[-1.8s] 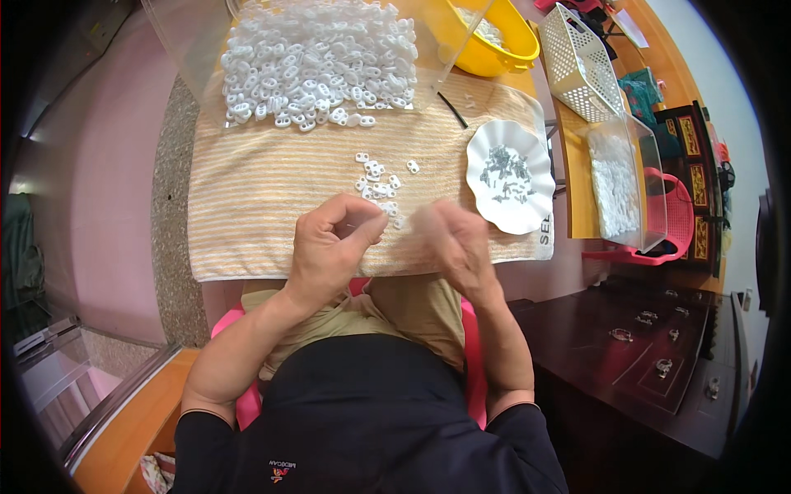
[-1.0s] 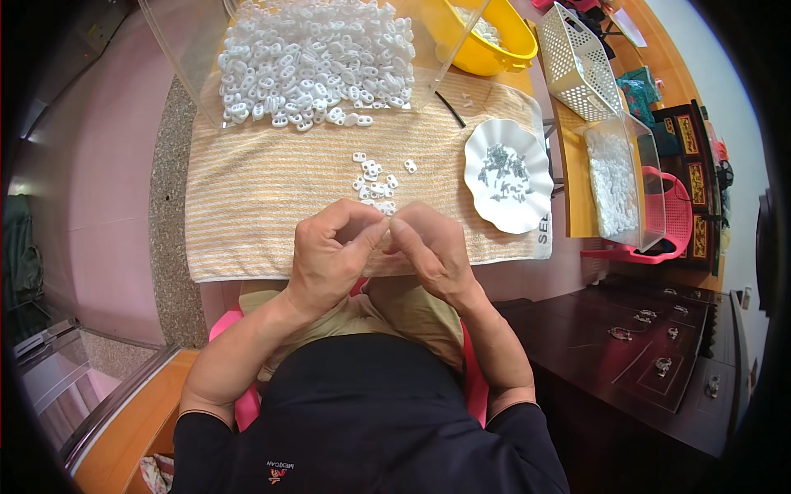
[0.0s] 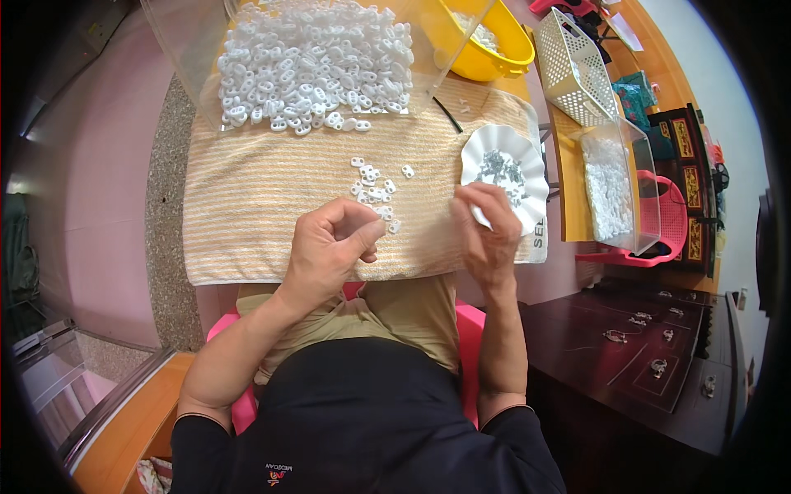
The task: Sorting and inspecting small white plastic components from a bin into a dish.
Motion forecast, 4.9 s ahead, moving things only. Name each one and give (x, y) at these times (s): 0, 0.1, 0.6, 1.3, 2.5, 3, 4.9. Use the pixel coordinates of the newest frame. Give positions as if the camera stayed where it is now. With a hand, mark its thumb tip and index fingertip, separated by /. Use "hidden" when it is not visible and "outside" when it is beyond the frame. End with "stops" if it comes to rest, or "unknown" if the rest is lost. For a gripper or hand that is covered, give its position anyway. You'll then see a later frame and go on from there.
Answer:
left hand: (381, 226)/(378, 228) (383, 228)/(380, 228) (376, 223)/(376, 220) (366, 212)/(364, 209) (362, 211)/(359, 211) (373, 220)/(371, 221) (372, 224)/(376, 216)
right hand: (458, 208)/(462, 191) (422, 234)/(423, 208) (409, 238)/(416, 240) (418, 274)/(414, 245) (469, 255)/(485, 259) (407, 258)/(412, 231) (392, 228)/(389, 223)

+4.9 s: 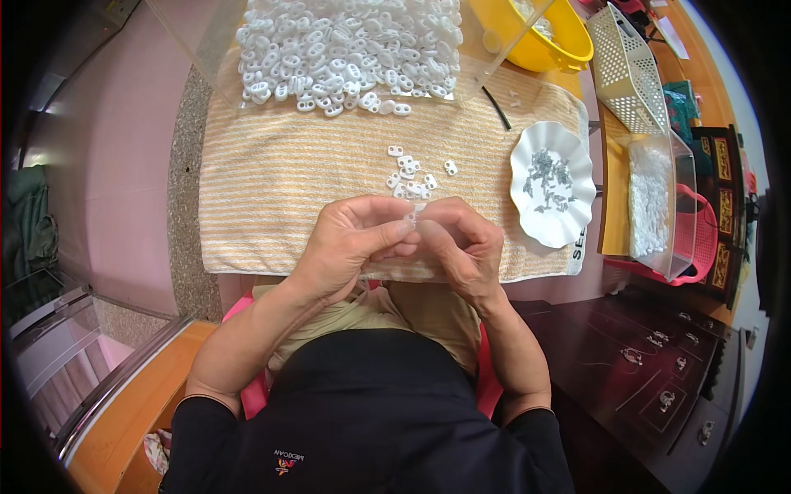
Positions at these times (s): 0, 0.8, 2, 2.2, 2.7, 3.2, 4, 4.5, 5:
small white plastic two-hole insert: (413, 219) (413, 218) (415, 222) (415, 220) (415, 218) (416, 219) (405, 209) (399, 202) (394, 196)
left hand: (405, 222)/(410, 212) (405, 226)/(411, 215) (409, 232)/(416, 221) (409, 230)/(415, 218) (407, 226)/(413, 214) (409, 229)/(415, 217) (399, 213)/(402, 202) (393, 205)/(395, 193) (388, 200)/(392, 188)
right hand: (426, 228)/(422, 222) (424, 229)/(421, 224) (427, 227)/(422, 235) (429, 223)/(421, 234) (433, 221)/(423, 215) (428, 221)/(421, 220) (444, 186)/(441, 176) (410, 120)/(410, 108) (412, 129)/(421, 117)

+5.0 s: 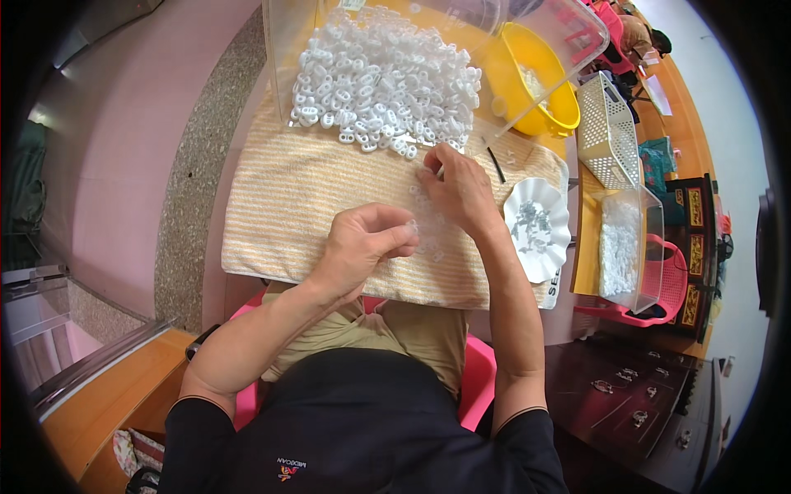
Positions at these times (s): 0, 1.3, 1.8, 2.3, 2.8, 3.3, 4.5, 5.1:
white oval plastic cord-lock housing: hidden (438, 208) (436, 209) (444, 187) hidden hidden (434, 162) (434, 162)
right hand: (427, 173)/(434, 164) (437, 214)/(434, 202) (432, 224)/(431, 201) (443, 197)/(443, 175) (419, 158)/(419, 147) (417, 168)/(419, 157) (425, 216)/(419, 194) (422, 225)/(419, 203)

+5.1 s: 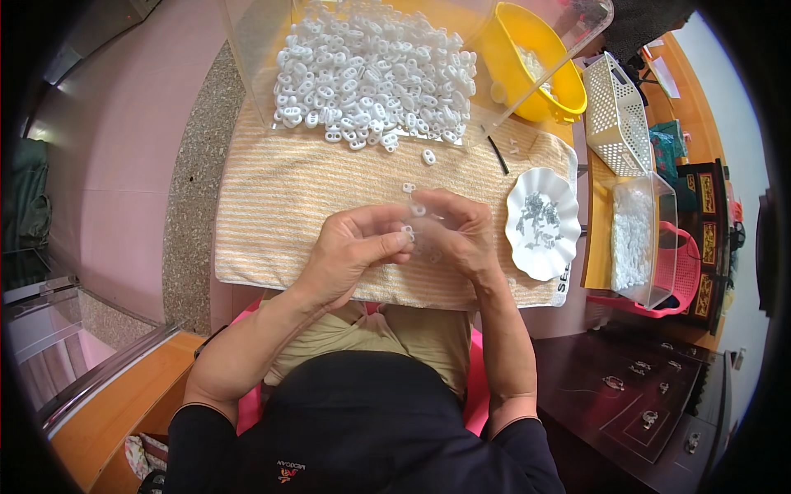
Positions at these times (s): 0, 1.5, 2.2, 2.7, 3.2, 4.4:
small white plastic two-hole insert: (408, 232) (396, 218) stops
left hand: (402, 238)/(408, 214) (389, 223)/(393, 213) stops

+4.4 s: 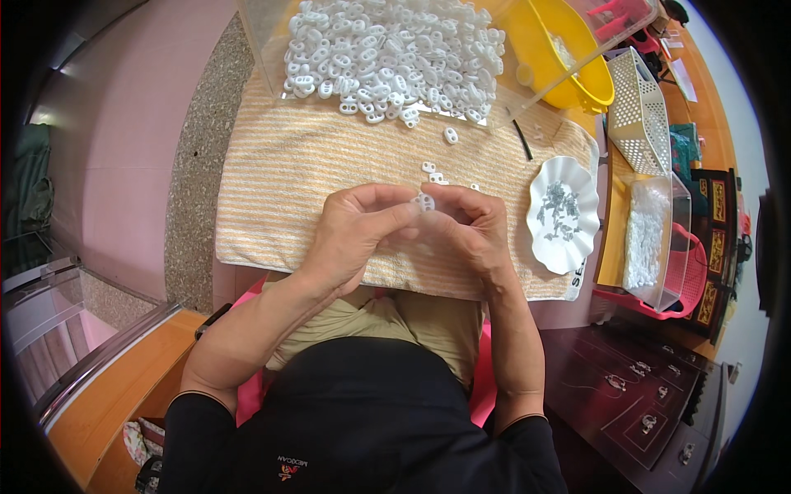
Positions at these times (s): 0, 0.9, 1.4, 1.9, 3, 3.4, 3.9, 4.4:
white oval plastic cord-lock housing: (426, 203) (432, 205) (429, 214) (429, 218) (427, 228) (426, 226) stops
left hand: (412, 206)/(415, 198) (412, 205)/(419, 198) (417, 211)/(413, 216) (419, 211)/(414, 212) (420, 223)/(408, 209) (419, 228)/(406, 217) (413, 227)/(403, 217) (415, 217)/(413, 214)
right hand: (427, 215)/(422, 190) (431, 216)/(426, 191) (427, 230)/(424, 203) (424, 231)/(423, 205) (417, 242)/(425, 215) (415, 245)/(424, 216) (415, 245)/(423, 214) (417, 234)/(425, 204)

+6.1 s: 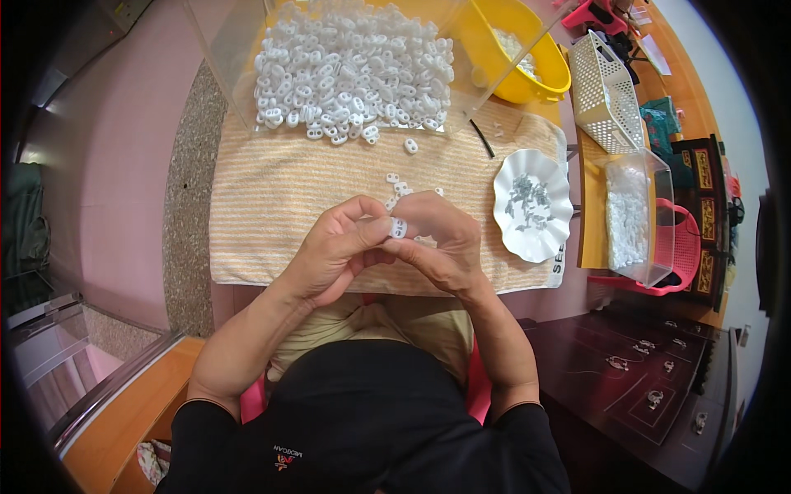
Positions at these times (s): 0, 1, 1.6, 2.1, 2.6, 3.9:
white oval plastic cord-lock housing: (398, 227) (398, 238) (441, 195) hidden hidden hidden
right hand: (390, 246)/(395, 218) (390, 257)/(397, 225) (438, 209)/(443, 185) (556, 84)/(568, 75) (422, 145)/(424, 130) (396, 133)/(400, 130)

